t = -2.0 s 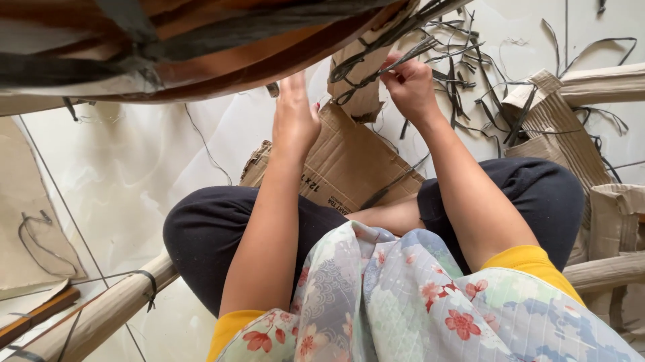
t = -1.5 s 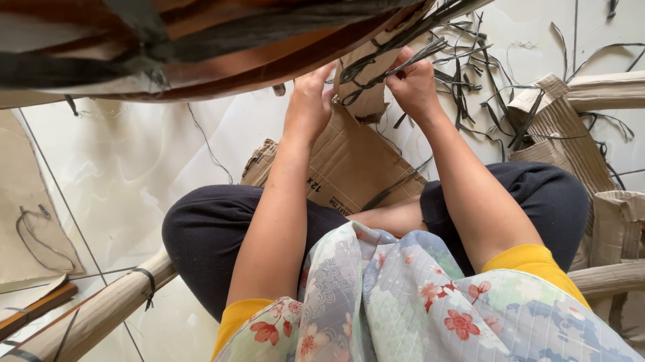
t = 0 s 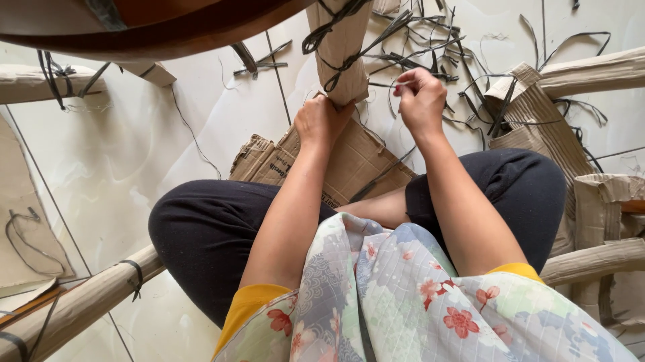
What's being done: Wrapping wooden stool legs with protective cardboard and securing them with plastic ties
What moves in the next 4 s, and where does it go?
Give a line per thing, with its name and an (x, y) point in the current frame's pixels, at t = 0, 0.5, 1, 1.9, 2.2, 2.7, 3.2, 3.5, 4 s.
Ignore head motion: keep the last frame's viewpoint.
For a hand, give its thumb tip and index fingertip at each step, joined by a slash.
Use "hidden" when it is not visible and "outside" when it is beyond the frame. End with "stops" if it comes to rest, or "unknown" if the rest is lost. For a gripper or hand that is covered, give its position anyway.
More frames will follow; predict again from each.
dark plastic tie: (381, 85) (357, 108) (343, 114) (348, 118) (353, 121) (358, 111) (355, 105) (354, 107) (351, 115)
left hand: (356, 103)/(331, 116) (357, 103)/(332, 117) (347, 134)/(347, 138) (350, 147)/(356, 142) (346, 115)/(349, 118) (353, 118)/(346, 110) (354, 118)/(350, 108) (349, 117)/(346, 111) (341, 130)/(342, 127)
right hand: (403, 86)/(399, 81) (361, 125)/(360, 90) (356, 124)/(359, 85) (355, 132)/(352, 124) (357, 132)/(353, 128) (364, 118)/(361, 108) (358, 114)/(359, 103) (362, 109)/(360, 102) (362, 121)/(359, 117)

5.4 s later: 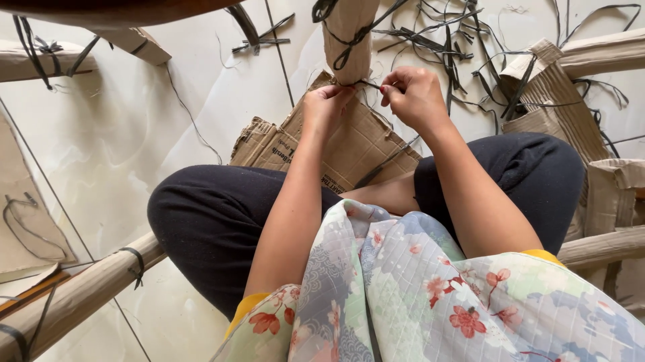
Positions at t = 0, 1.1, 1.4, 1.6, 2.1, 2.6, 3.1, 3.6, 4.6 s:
right hand: (389, 89)/(383, 93) (366, 94)/(365, 90) (361, 89)/(362, 85) (360, 88)/(363, 83) (356, 89)/(361, 79) (359, 86)/(368, 76) (359, 95)/(369, 83) (352, 97)/(360, 101) (378, 86)/(382, 91)

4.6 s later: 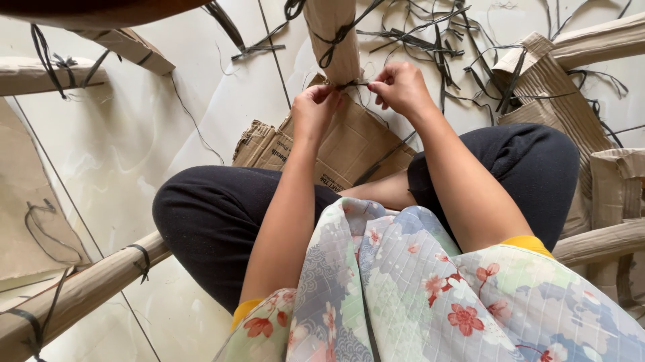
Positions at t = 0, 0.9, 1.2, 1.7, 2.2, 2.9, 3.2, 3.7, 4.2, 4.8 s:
dark plastic tie: (352, 84) (359, 49) stops
dark plastic tie: (378, 164) (378, 164) (378, 164) (393, 103) (387, 119) (358, 100) (344, 98) (511, 200) (586, 281) outside
dark plastic tie: (442, 93) (418, 65) (562, 19) (515, 10) (472, 0) hidden hidden hidden hidden hidden
left hand: (336, 94)/(336, 93) (473, 336)/(499, 335) (447, 306)/(519, 308) (411, 124)/(419, 111) (395, 121)/(388, 119) (380, 108)/(376, 107) (384, 112)/(384, 120) (560, 248)/(540, 238) outside outside
right hand: (371, 86)/(375, 91) (414, 81)/(415, 83) (566, 6)/(569, 20) (517, 29)/(506, 9) (482, 21)/(460, 12) (410, 96)/(400, 83) (353, 157)/(359, 150) (636, 302)/(594, 322) outside outside

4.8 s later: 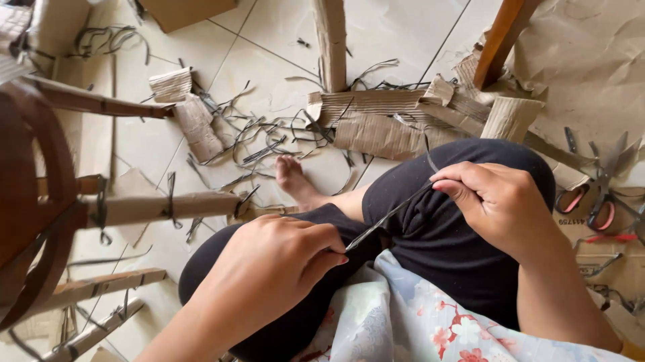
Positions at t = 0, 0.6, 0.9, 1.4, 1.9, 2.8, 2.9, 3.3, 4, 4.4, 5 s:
dark plastic tie: (391, 213) (426, 165) (374, 150) (344, 84) outside outside outside outside outside outside outside
left hand: (336, 260)/(326, 258) (368, 180)/(362, 179) (296, 170)/(300, 169) (264, 92)/(262, 83) (237, 2)/outside outside outside (239, 0)/(246, 4) outside (212, 3)/outside (244, 11)/(235, 14)
right hand: (440, 187)/(440, 178) (474, 153)/(478, 152) (396, 148)/(401, 149) (390, 89)/(390, 83) (325, 11)/(325, 2) (249, 22)/(258, 21) (245, 23)/(253, 20) (209, 18)/outside (246, 3)/(239, 3) (268, 20)/(258, 11) (255, 12)/(259, 9)

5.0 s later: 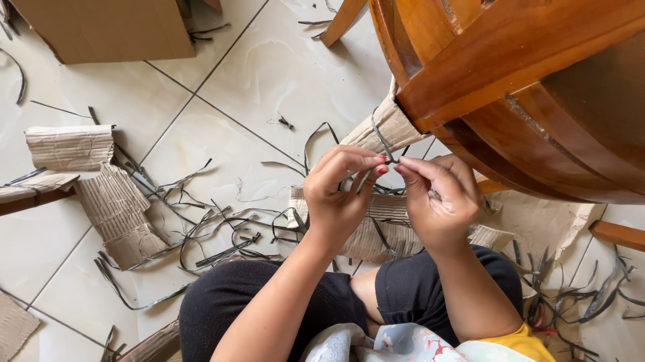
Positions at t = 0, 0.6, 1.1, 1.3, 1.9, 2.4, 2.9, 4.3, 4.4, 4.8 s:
dark plastic tie: (387, 151) (390, 142) (389, 134) (391, 133) (406, 153) (410, 156) (410, 155) (403, 160) (403, 162) (400, 150)
left hand: (388, 160)/(382, 164) (380, 132)/(379, 140) (378, 130)/(374, 130) (394, 140)/(386, 132) (407, 148)/(401, 146) (400, 148)/(396, 149) (405, 152)/(399, 148) (387, 178)/(407, 134) (392, 195)/(405, 136) (388, 184)/(382, 130)
right hand: (399, 162)/(403, 161) (399, 176)/(403, 188) (408, 153)/(407, 161) (405, 153)/(410, 159) (407, 180)/(416, 188) (447, 184)/(449, 188) (410, 161)/(412, 161) (403, 162)/(403, 159) (412, 177)/(407, 162) (405, 162)/(403, 152)

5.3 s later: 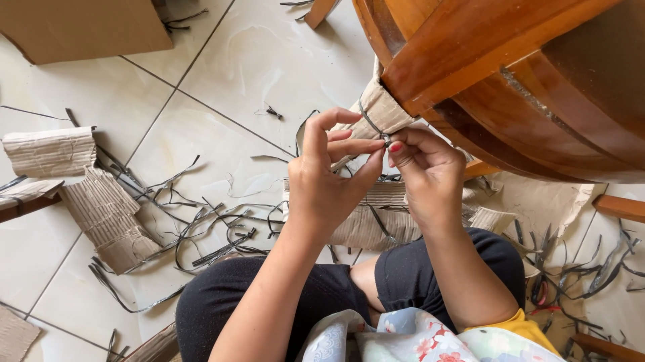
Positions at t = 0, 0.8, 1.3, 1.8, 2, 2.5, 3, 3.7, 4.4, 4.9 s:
dark plastic tie: hidden hidden hidden (314, 229) (309, 211) (313, 194) (319, 147) (409, 140) (332, 107) (326, 120)
left hand: (379, 154)/(348, 116) (357, 127)/(343, 132) (314, 183)/(316, 163) (297, 214)/(304, 195) (294, 205)/(300, 182) (303, 205)/(315, 192) (321, 184)/(334, 186) (357, 288)/(372, 281) (317, 181)/(320, 152) (319, 139)/(320, 123)
right hand: (386, 151)/(388, 141) (400, 147)/(403, 147) (367, 211)/(367, 207) (315, 214)/(314, 212) (314, 205)/(315, 206) (322, 205)/(321, 208) (320, 209)/(337, 205) (427, 152)/(426, 155) (373, 123)/(370, 129) (358, 124)/(375, 146)

